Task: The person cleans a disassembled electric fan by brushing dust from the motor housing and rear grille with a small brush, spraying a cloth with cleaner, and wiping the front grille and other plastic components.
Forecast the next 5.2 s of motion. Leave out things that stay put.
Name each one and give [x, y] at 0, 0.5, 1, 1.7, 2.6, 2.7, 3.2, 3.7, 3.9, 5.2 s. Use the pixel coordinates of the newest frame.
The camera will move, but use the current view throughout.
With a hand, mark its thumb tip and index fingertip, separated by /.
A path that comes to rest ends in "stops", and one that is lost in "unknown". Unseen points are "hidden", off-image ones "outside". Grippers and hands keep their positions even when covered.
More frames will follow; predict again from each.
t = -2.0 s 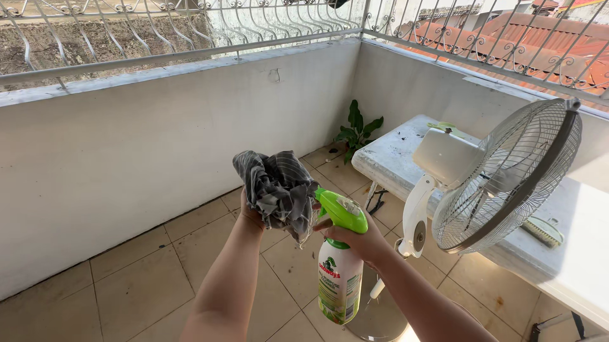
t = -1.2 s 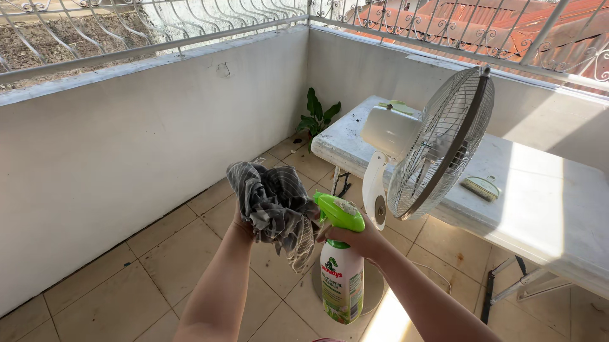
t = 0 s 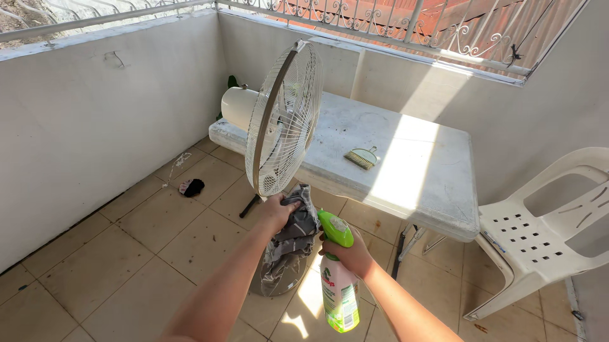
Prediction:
gray striped cloth: [295, 231] [322, 184] [331, 149] [319, 77] [303, 87] [303, 86] [304, 121] [308, 137] [308, 123] [307, 94]
spray bottle with green trigger: [338, 276] [364, 165] [351, 137] [360, 123] stops
white electric stand fan: [279, 122] [279, 122] [279, 122] [284, 122] [278, 122] [276, 122] [278, 120] [279, 121] [279, 123] [255, 130]
left hand: [299, 203]/[288, 201] [331, 169]/[319, 163] [331, 138]/[318, 138] [301, 43]/[275, 53] [290, 59]/[271, 73] [290, 60]/[272, 71] [290, 57]/[272, 70] [291, 59]/[273, 72] [290, 60]/[273, 73] [240, 119]/[224, 119]
right hand: [323, 246]/[322, 229] [361, 156]/[375, 141] [345, 130]/[359, 112] [321, 70]/[321, 53] [302, 96]/[299, 88] [302, 97]/[299, 90] [306, 123]/[304, 120] [300, 113]/[303, 116] [299, 94]/[300, 97] [290, 109]/[286, 95]

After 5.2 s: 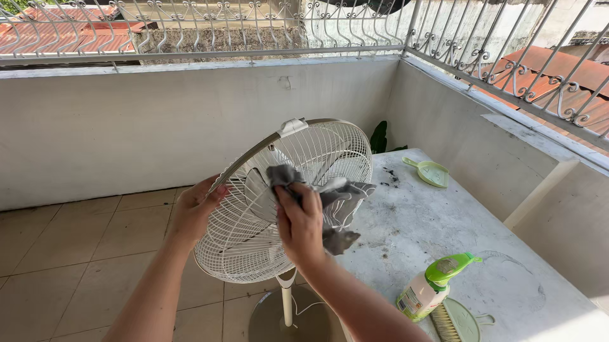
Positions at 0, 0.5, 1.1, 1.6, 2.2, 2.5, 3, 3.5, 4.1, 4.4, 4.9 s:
gray striped cloth: [324, 199] [318, 204] [324, 233] [383, 185] [361, 174] [355, 178] [341, 157] [316, 187] [325, 164] [311, 203] [338, 168]
white electric stand fan: [283, 201] [284, 204] [287, 206] [294, 203] [283, 187] [283, 182] [275, 195] [267, 192] [266, 199] [270, 198] [267, 194]
left hand: [225, 187]/[226, 177] [231, 186]/[232, 176] [225, 187]/[229, 177] [208, 247]/[215, 237] [174, 188]/[177, 197] [262, 102]/[223, 80] [278, 100]/[256, 109] [270, 95]/[254, 116] [275, 103]/[256, 123] [275, 103]/[259, 121] [275, 103]/[261, 122]
right hand: [282, 207]/[280, 189] [294, 201]/[306, 192] [318, 230]/[324, 216] [392, 140]/[382, 136] [376, 135]/[374, 125] [375, 129]/[367, 124] [353, 108]/[363, 100] [314, 193]/[310, 173] [291, 158]/[284, 135] [290, 213]/[287, 184] [344, 117]/[342, 107]

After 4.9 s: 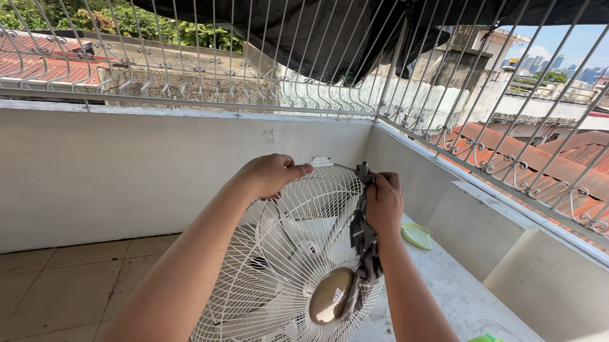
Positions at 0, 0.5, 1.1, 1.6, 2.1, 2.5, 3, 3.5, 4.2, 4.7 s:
gray striped cloth: [363, 237] [356, 242] [359, 252] [347, 231] [372, 247] [359, 223] [366, 239] [370, 243] [362, 194] [380, 218]
right hand: [372, 185]/[369, 174] [353, 197]/[350, 181] [364, 210]/[353, 198] [333, 174]/[339, 172] [400, 190]/[395, 188] [336, 187]/[344, 175] [378, 198]/[381, 189] [396, 197]/[389, 203] [372, 161]/[374, 165] [341, 183]/[358, 173]

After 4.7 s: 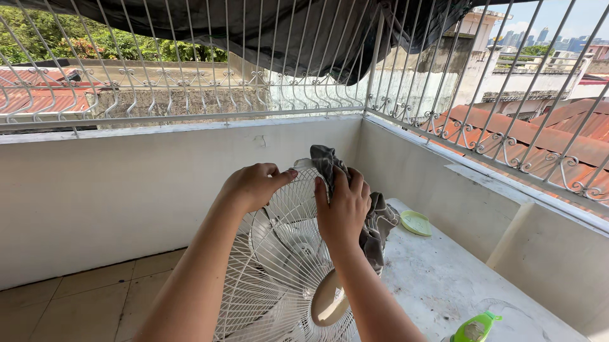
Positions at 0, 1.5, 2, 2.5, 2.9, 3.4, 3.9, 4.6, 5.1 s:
gray striped cloth: [362, 209] [359, 220] [311, 192] [312, 200] [277, 177] [302, 307] [311, 289] [377, 239] [290, 284]
white electric stand fan: [290, 266] [293, 264] [294, 265] [292, 254] [289, 261] [293, 252] [289, 254] [287, 259] [294, 254]
left hand: [296, 171]/[275, 187] [295, 168]/[274, 189] [290, 164]/[282, 178] [244, 228]/[238, 204] [241, 227]/[241, 208] [236, 219]/[237, 203] [237, 223]/[238, 205] [231, 221]/[233, 204] [235, 225]/[240, 206]
right hand: [319, 180]/[335, 168] [364, 172]/[364, 181] [320, 205]/[318, 181] [299, 213]/[307, 195] [273, 171]/[276, 158] [247, 328]/[230, 313] [282, 285]/[283, 276] [371, 238]/[387, 227] [269, 298]/[263, 280]

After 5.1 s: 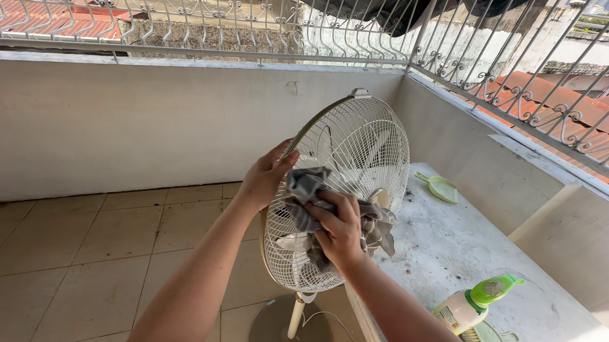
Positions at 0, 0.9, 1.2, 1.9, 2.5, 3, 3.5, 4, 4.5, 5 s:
gray striped cloth: [333, 214] [361, 243] [301, 289] [371, 244] [382, 207] [299, 268] [309, 196] [324, 250] [365, 122] [353, 137]
white electric stand fan: [336, 193] [341, 185] [342, 185] [339, 184] [338, 180] [340, 177] [348, 185] [328, 188] [323, 200] [320, 202]
left hand: [287, 158]/[291, 144] [276, 230]/[276, 212] [267, 225]/[281, 214] [270, 226]/[278, 214] [274, 224]/[278, 210] [264, 220]/[278, 215] [274, 237]/[283, 219] [250, 221]/[265, 216] [243, 224]/[250, 215] [314, 104]/[288, 105]
right hand: [313, 223]/[311, 206] [355, 245]/[368, 230] [304, 289]/[298, 278] [367, 238]/[395, 217] [365, 174]/[384, 159] [288, 262]/[285, 243] [285, 188]/[296, 158] [331, 252]/[337, 234] [380, 101]/[380, 95] [359, 106]/[360, 103]

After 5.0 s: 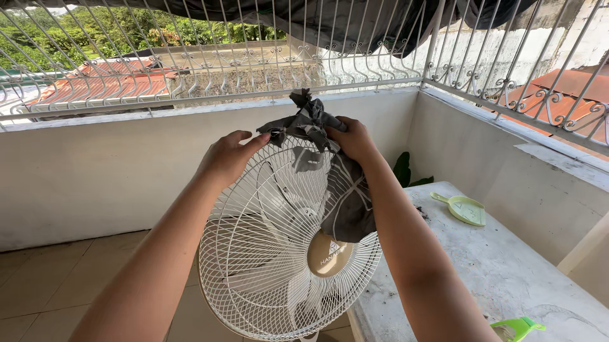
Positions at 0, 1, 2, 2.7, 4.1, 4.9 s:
gray striped cloth: [328, 161] [328, 181] [346, 243] [347, 324] [349, 338] [368, 316]
white electric stand fan: [293, 236] [305, 227] [305, 227] [303, 221] [306, 239] [302, 230]
left hand: [264, 137]/[249, 140] [284, 138]/[263, 168] [292, 135]/[276, 160] [280, 143]/[272, 142] [233, 225]/[248, 219] [216, 228]/[230, 223]
right hand: [327, 130]/[331, 127] [313, 197]/[312, 187] [318, 266]/[324, 254] [324, 339]/[330, 322] [352, 317]/[340, 310] [379, 302]/[364, 297]

